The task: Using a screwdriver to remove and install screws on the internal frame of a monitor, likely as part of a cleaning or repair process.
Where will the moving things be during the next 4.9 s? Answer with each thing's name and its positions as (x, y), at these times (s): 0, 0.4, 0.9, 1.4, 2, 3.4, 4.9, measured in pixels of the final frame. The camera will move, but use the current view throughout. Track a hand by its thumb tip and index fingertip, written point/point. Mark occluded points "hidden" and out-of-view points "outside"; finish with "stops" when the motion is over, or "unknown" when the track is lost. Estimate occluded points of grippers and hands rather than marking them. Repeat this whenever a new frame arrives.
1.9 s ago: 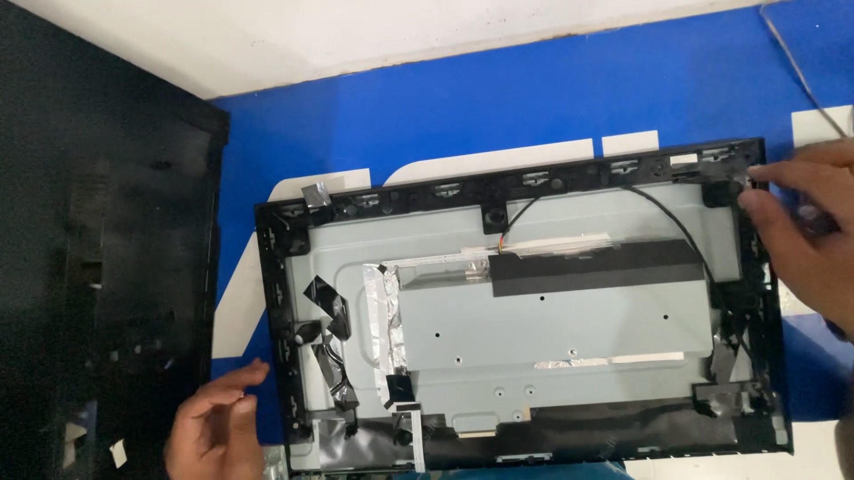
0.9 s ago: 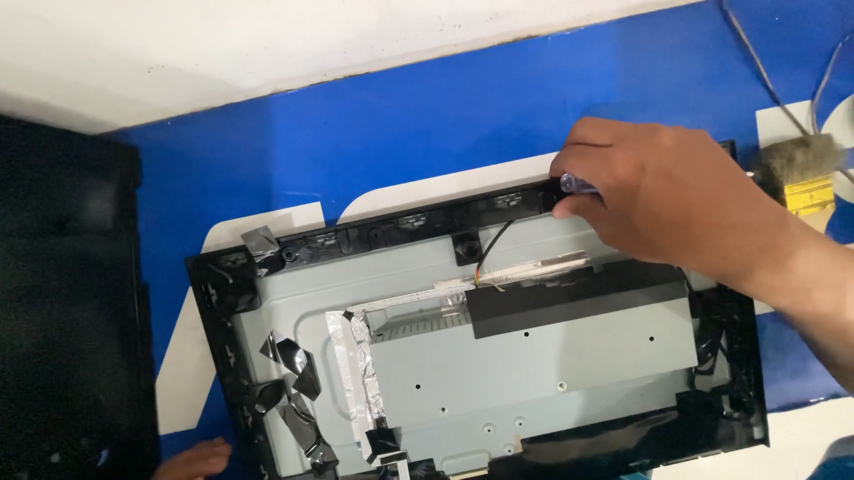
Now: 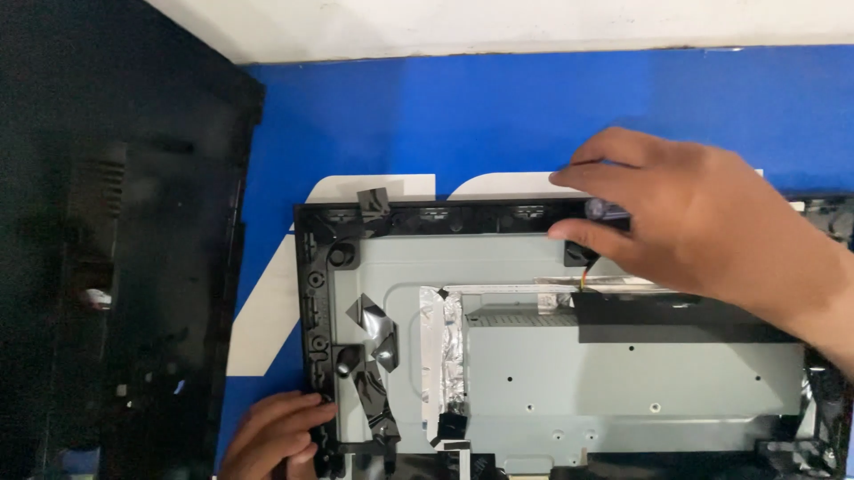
screwdriver with translucent purple handle: (604, 209) (578, 206) (575, 211) (541, 218) (542, 210) (529, 206) (530, 225)
left hand: (312, 461)/(312, 434) (345, 469)/(331, 434) (334, 470)/(339, 432) (311, 445)/(333, 425) (455, 308)/(456, 306) (480, 211)/(493, 212) (453, 195)/(454, 220)
right hand: (568, 237)/(564, 188) (559, 224)/(558, 215) (588, 202)/(566, 224) (593, 216)/(505, 203) (576, 205)/(512, 207) (577, 209)/(520, 210) (583, 216)/(505, 214)

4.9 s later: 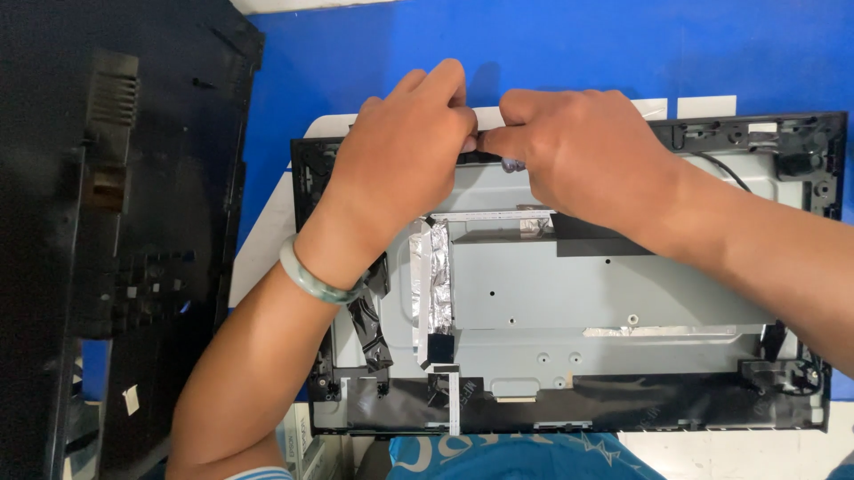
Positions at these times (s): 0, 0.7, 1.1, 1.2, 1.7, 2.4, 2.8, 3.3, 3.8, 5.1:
screwdriver with translucent purple handle: (514, 164) (516, 177) (647, 99) (642, 93) (543, 124) (533, 119) (530, 120) (529, 117) (527, 115) hidden
left hand: (439, 135)/(441, 158) (447, 132)/(435, 156) (456, 131)/(454, 147) (457, 133)/(455, 148) (454, 149)/(459, 141) (453, 150)/(460, 138) (456, 151)/(458, 141) (454, 152)/(457, 142) (436, 144)/(441, 170) (451, 149)/(442, 151)
right hand: (563, 152)/(490, 155) (559, 150)/(483, 148) (563, 86)/(584, 64) (548, 97)/(581, 94) (505, 133)/(519, 123) (493, 127)/(510, 125) (490, 128)/(508, 125) (489, 127)/(508, 123) (481, 125)/(508, 122) (532, 150)/(486, 125)

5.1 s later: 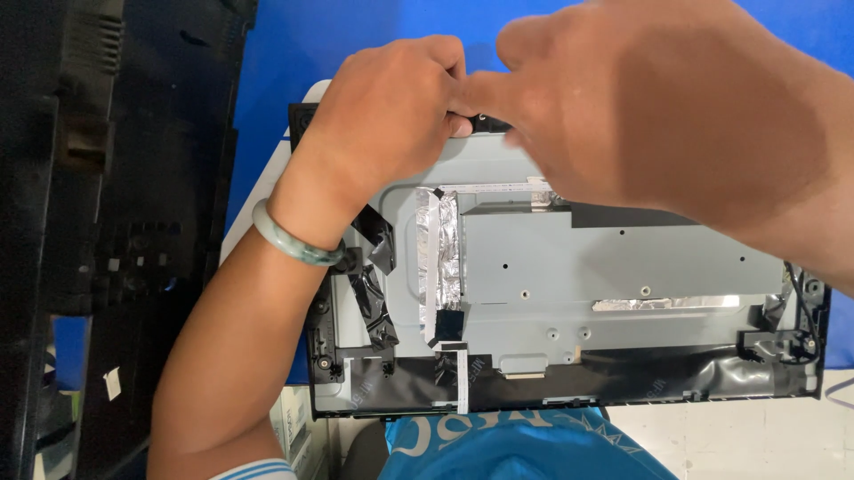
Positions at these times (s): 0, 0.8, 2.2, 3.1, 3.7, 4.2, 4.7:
left hand: (460, 118)/(450, 119) (460, 115)/(447, 108) (471, 113)/(468, 106) (468, 112)/(471, 106) (467, 110)/(470, 109) (471, 110)/(469, 108) (466, 113)/(451, 97)
right hand: (554, 112)/(505, 86) (561, 72)/(583, 115) (579, 37)/(597, 71) (570, 70)/(528, 90) (569, 59)/(572, 86) (563, 37)/(588, 86) (495, 68)/(592, 107)

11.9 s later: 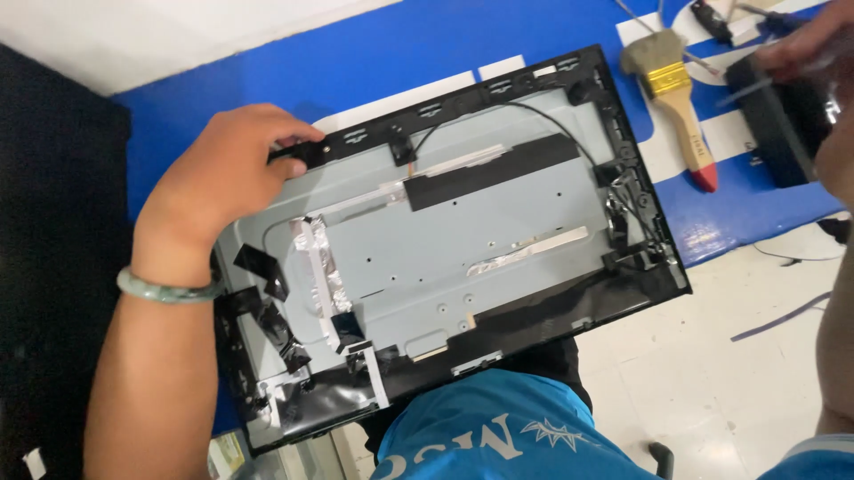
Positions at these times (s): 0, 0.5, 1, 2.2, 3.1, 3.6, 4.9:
screwdriver with translucent purple handle: (761, 83) (777, 117) (500, 107) (835, 125) (800, 147) (709, 44) (610, 28)
left hand: (298, 164)/(323, 141) (372, 120)/(375, 117) (414, 147)/(394, 158) (415, 141)/(455, 119) (389, 92)/(416, 87) (524, 92)/(538, 62) (454, 103)/(460, 101)
right hand: (754, 72)/(736, 78) (742, 109)/(745, 105) (512, 121)/(530, 111) (822, 123)/(804, 114) (756, 141)/(766, 139) (631, 69)/(628, 82) (562, 39)/(561, 51)

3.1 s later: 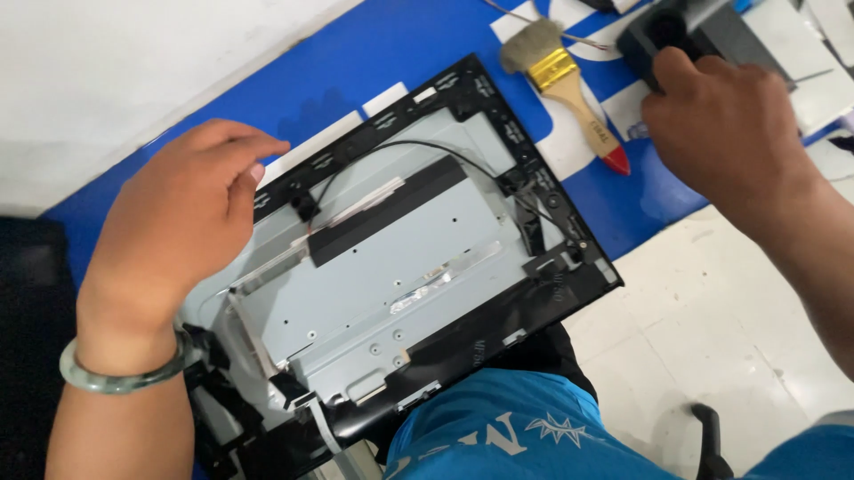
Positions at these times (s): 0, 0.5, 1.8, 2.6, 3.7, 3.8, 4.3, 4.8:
screwdriver with translucent purple handle: (707, 111) (526, 57) (445, 54) (449, 73) (469, 72) (470, 73) (465, 77) (386, 85)
left hand: (245, 170)/(280, 152) (351, 151)/(351, 122) (341, 148)/(346, 145) (340, 143)/(349, 142) (337, 125)/(335, 139) (340, 129)/(341, 134) stops
right hand: (662, 112)/(672, 108) (466, 95)/(466, 109) (404, 74)/(411, 84) (403, 90)/(412, 97) (417, 86)/(428, 94) (418, 88)/(427, 95) (416, 92)/(423, 102) (369, 99)/(374, 93)

